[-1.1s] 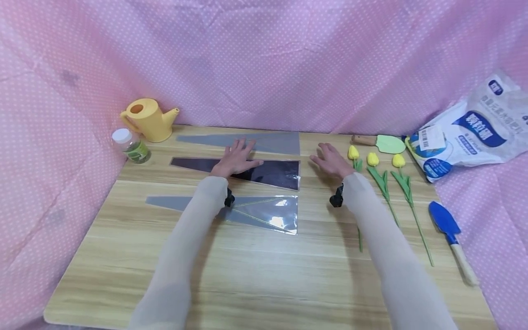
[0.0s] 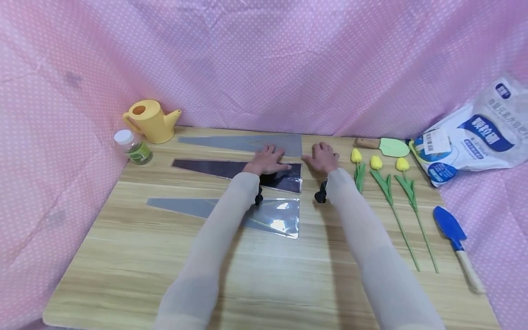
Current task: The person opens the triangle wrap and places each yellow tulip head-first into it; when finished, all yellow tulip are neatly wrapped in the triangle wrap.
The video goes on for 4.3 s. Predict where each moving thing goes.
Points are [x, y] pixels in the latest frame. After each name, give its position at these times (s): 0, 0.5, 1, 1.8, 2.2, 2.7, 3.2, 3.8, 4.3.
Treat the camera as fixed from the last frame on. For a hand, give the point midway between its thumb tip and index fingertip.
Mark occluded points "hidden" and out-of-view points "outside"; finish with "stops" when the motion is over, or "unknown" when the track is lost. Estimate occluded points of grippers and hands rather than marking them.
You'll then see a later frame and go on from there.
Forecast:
right hand: [307, 152] [306, 152] [297, 147] [299, 134] [295, 133] [292, 136] [293, 139] [293, 142] [297, 147]

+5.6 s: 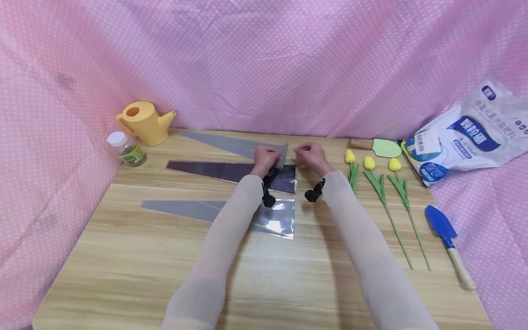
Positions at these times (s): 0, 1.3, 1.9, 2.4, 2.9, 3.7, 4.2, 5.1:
yellow tulip: [353, 189] [353, 189] [353, 189] [354, 193] [353, 184] [364, 167] [373, 155] [361, 143]
right hand: [295, 149] [364, 183] [355, 205] [355, 206] [351, 195] [354, 175] [349, 159] [339, 142]

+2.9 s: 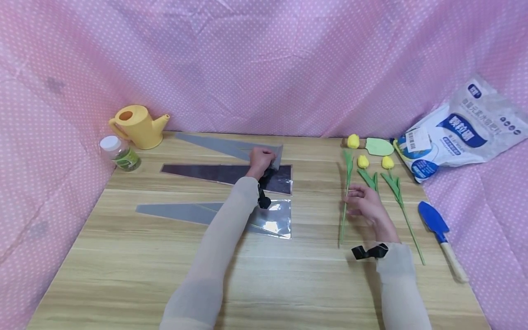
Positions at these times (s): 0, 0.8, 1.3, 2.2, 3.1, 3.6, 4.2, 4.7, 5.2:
yellow tulip: [347, 182] [357, 166] [366, 153] [354, 142] [340, 138] [340, 139] [329, 142] [326, 140] [320, 142]
left hand: [274, 155] [274, 155] [274, 155] [274, 155] [274, 155] [274, 154] [281, 147] stops
right hand: [346, 194] [348, 174] [343, 158] [333, 141] [320, 138] [322, 139] [312, 142] [319, 136] [317, 138]

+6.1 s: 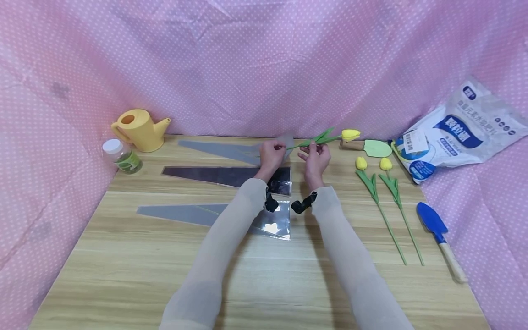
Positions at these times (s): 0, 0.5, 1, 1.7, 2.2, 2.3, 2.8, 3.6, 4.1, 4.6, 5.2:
yellow tulip: [306, 144] [301, 144] [299, 144] [294, 147] [292, 148] [290, 148] [281, 148] [282, 149] [278, 148] stops
right hand: [312, 140] [305, 140] [304, 141] [303, 143] [309, 141] [307, 141] [299, 144] stops

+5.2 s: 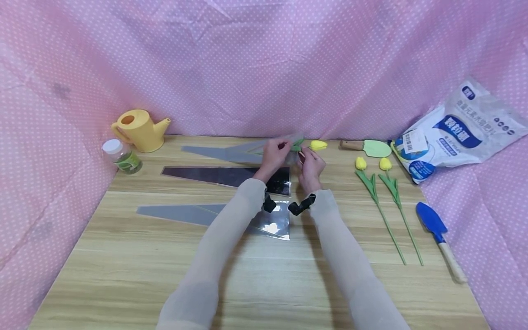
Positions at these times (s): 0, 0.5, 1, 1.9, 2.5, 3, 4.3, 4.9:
yellow tulip: [276, 149] [279, 151] [279, 150] [279, 153] [278, 155] [272, 155] [255, 155] [252, 154]
left hand: [289, 142] [280, 146] [276, 149] stops
right hand: [303, 145] [305, 145] [305, 144] [311, 142] [324, 144] [314, 145] [301, 146] [302, 150]

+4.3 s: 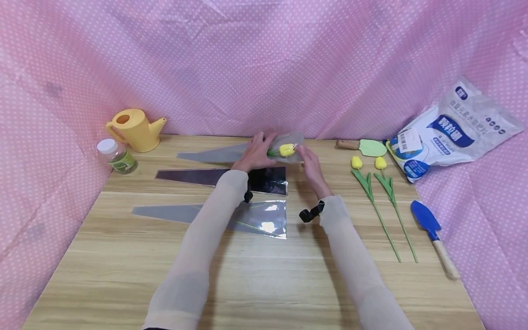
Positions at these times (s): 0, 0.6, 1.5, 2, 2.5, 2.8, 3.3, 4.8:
translucent gray triangle wrap: [246, 153] [244, 153] [234, 151] stops
yellow tulip: [252, 154] [249, 153] [239, 151] stops
left hand: [275, 147] [272, 147] [261, 147] [256, 152] [253, 150] [253, 147] [260, 150] [262, 193]
right hand: [298, 145] [298, 149] [286, 157] [286, 156] [284, 157] [285, 153] [293, 157] [285, 182]

